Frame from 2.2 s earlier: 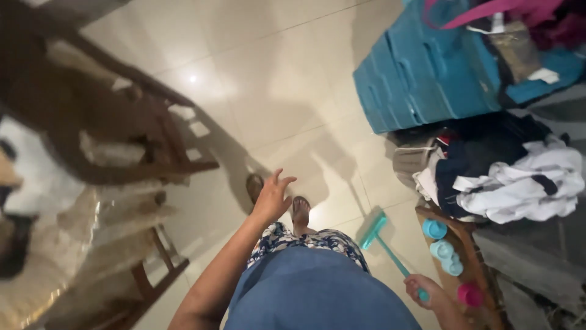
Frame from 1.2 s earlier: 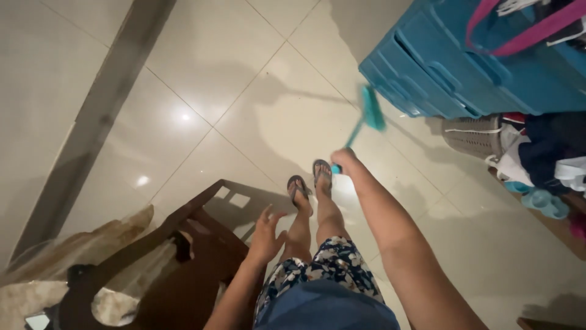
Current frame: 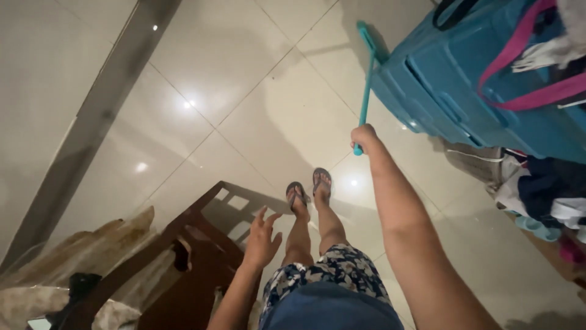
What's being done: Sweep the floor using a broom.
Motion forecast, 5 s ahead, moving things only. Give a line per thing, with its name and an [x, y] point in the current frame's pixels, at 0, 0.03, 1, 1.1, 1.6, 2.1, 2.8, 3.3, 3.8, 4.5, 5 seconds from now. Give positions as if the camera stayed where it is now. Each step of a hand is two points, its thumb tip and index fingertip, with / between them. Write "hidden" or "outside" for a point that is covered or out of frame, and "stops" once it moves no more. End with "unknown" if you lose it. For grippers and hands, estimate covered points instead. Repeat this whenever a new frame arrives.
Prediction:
teal broom: [369, 81] [369, 80] [339, 99] [346, 103] [398, 200] [332, 109] [291, 198] [296, 153] [315, 87] [321, 47] [225, 145]
left hand: [280, 235]/[278, 214] [280, 235]/[279, 214] [293, 238]/[294, 216] [291, 238]/[292, 215] [293, 232]/[290, 208] [285, 242]/[283, 220] [251, 240]/[244, 218] [252, 257]/[241, 239] [282, 216]/[270, 195] [281, 219]/[269, 199] [209, 218]/[194, 202]
right hand: [354, 135]/[353, 135] [356, 133]/[356, 133] [346, 147]/[348, 150] [360, 154]/[366, 161] [398, 214]/[403, 218] [341, 121]/[350, 124] [338, 218]/[345, 219] [336, 144]/[338, 146] [375, 111]/[377, 115] [356, 66]/[360, 68] [264, 136]/[266, 138]

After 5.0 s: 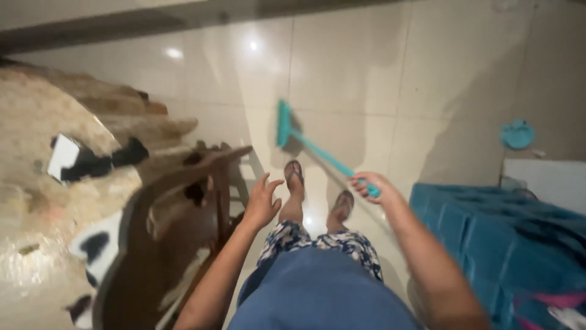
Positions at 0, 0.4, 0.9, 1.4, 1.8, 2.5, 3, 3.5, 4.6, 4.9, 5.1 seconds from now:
teal broom: [320, 153] [340, 142] [353, 128] [302, 125] [444, 102] [354, 78] [430, 73] [457, 53] [419, 2] outside outside
left hand: [279, 200]/[281, 180] [262, 187]/[266, 167] [265, 170]/[270, 150] [270, 156]/[274, 135] [320, 138]/[324, 118] [349, 115]/[353, 98] [346, 120]/[350, 99] [336, 83]/[347, 61] [322, 19]/outside [370, 1]/outside outside
right hand: [353, 176]/[353, 179] [378, 177]/[373, 166] [357, 178]/[354, 180] [328, 148]/[329, 150] [461, 132]/[462, 136] [385, 105]/[381, 108] [464, 104]/[461, 109] [450, 100]/[446, 98] [446, 29]/[437, 33] [513, 29]/[504, 31] [530, 27]/[530, 28]

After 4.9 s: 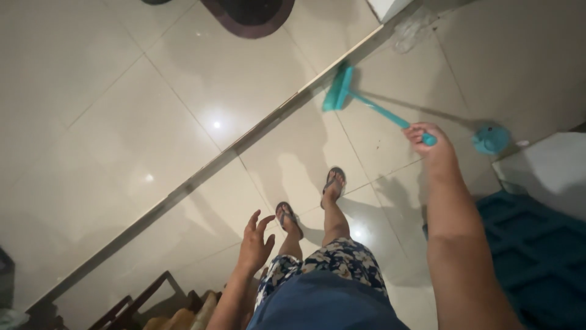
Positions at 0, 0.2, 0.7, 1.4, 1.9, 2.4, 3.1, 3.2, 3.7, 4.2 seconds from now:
teal broom: [375, 106] [404, 91] [429, 227] [390, 167] [421, 192] [367, 151] [425, 219] [429, 224] [432, 101] [483, 192]
left hand: [273, 236]/[272, 216] [282, 231]/[282, 211] [328, 190]/[337, 169] [303, 145]/[322, 131] [292, 112]/[310, 97] [285, 107]/[303, 92] [295, 102]/[311, 87] [296, 105]/[312, 91] [345, 136]/[358, 118] [395, 131]/[413, 113]
right hand: [412, 126]/[405, 130] [426, 118]/[426, 121] [448, 297]/[446, 304] [355, 170]/[357, 168] [392, 234]/[388, 239] [347, 153]/[348, 157] [393, 247]/[390, 251] [396, 239]/[395, 242] [402, 129]/[401, 128] [459, 241]/[462, 245]

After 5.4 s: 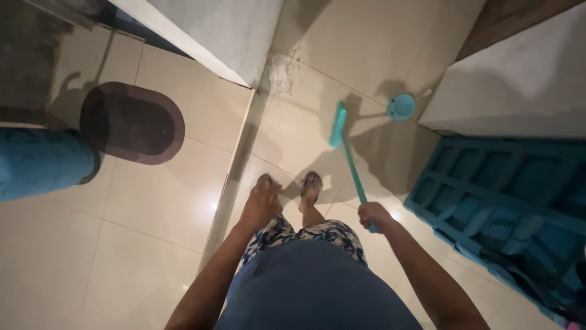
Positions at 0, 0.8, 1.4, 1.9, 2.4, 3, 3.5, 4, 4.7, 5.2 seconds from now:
teal broom: [352, 165] [338, 116] [438, 110] [444, 73] [392, 79] [371, 70] [338, 104] [373, 114] [355, 132] [384, 124]
small white scrap of litter: [427, 93] [427, 93] [403, 72] [376, 49] [359, 44] [302, 56] [297, 67] stops
left hand: [273, 197]/[275, 187] [240, 150]/[245, 128] [301, 121]/[305, 101] [337, 127]/[340, 105] [333, 152]/[321, 130] [295, 159]/[291, 139] [270, 186]/[266, 165] [269, 194]/[267, 174] [304, 210]/[300, 190] [307, 207]/[304, 190]
right hand: [360, 213]/[361, 214] [353, 158]/[357, 163] [423, 142]/[422, 150] [465, 124]/[470, 132] [378, 116]/[378, 119] [399, 117]/[402, 119] [337, 143]/[341, 145] [387, 153]/[393, 160] [375, 159]/[376, 157] [401, 161]/[405, 165]

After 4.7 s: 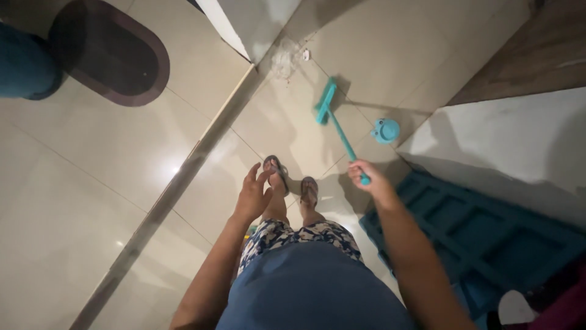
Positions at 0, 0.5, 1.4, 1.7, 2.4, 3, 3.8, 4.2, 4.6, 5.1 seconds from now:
teal broom: [342, 134] [370, 135] [310, 121] [333, 166] [313, 164] [320, 158] [285, 154] [268, 149] [299, 118] [313, 104]
left hand: [270, 191]/[272, 170] [274, 190]/[276, 172] [206, 197]/[210, 178] [206, 195]/[212, 176] [220, 203]/[228, 183] [210, 191]/[216, 172] [210, 178]/[215, 160] [252, 133]/[255, 116] [260, 130]/[263, 115] [267, 130]/[270, 115]
right hand: [351, 165]/[353, 164] [374, 175]/[376, 180] [322, 157]/[320, 157] [333, 207]/[335, 215] [303, 187]/[305, 190] [306, 191]/[305, 193] [301, 193]/[306, 195] [298, 157]/[296, 161] [339, 124]/[343, 129] [357, 119]/[358, 120]

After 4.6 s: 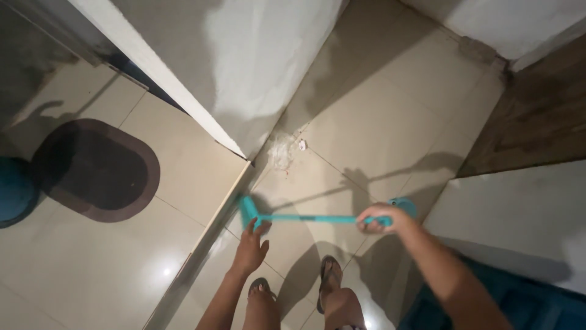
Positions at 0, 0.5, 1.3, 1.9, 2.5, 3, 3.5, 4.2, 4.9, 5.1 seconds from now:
teal broom: [309, 218] [326, 203] [342, 176] [317, 183] [365, 212] [450, 224] [441, 259] outside outside outside
small light blue pet bowl: [404, 206] [404, 206] [404, 206] [404, 206] [404, 206] [404, 206] [404, 206] outside outside outside
crumpled clear plastic wrapper: [281, 150] [281, 150] [286, 132] [292, 126] stops
left hand: [266, 243]/[269, 223] [275, 242]/[277, 222] [269, 294]/[269, 267] outside/[258, 312] [280, 309]/[283, 287] [378, 270]/[400, 244] [366, 192]/[388, 183] [395, 238]/[420, 253] outside outside
right hand: [358, 220]/[363, 225] [383, 217]/[384, 217] [384, 180]/[387, 185] [357, 179]/[358, 182] [438, 265]/[432, 261] [477, 303]/[471, 285] [430, 312]/[427, 312] outside outside outside

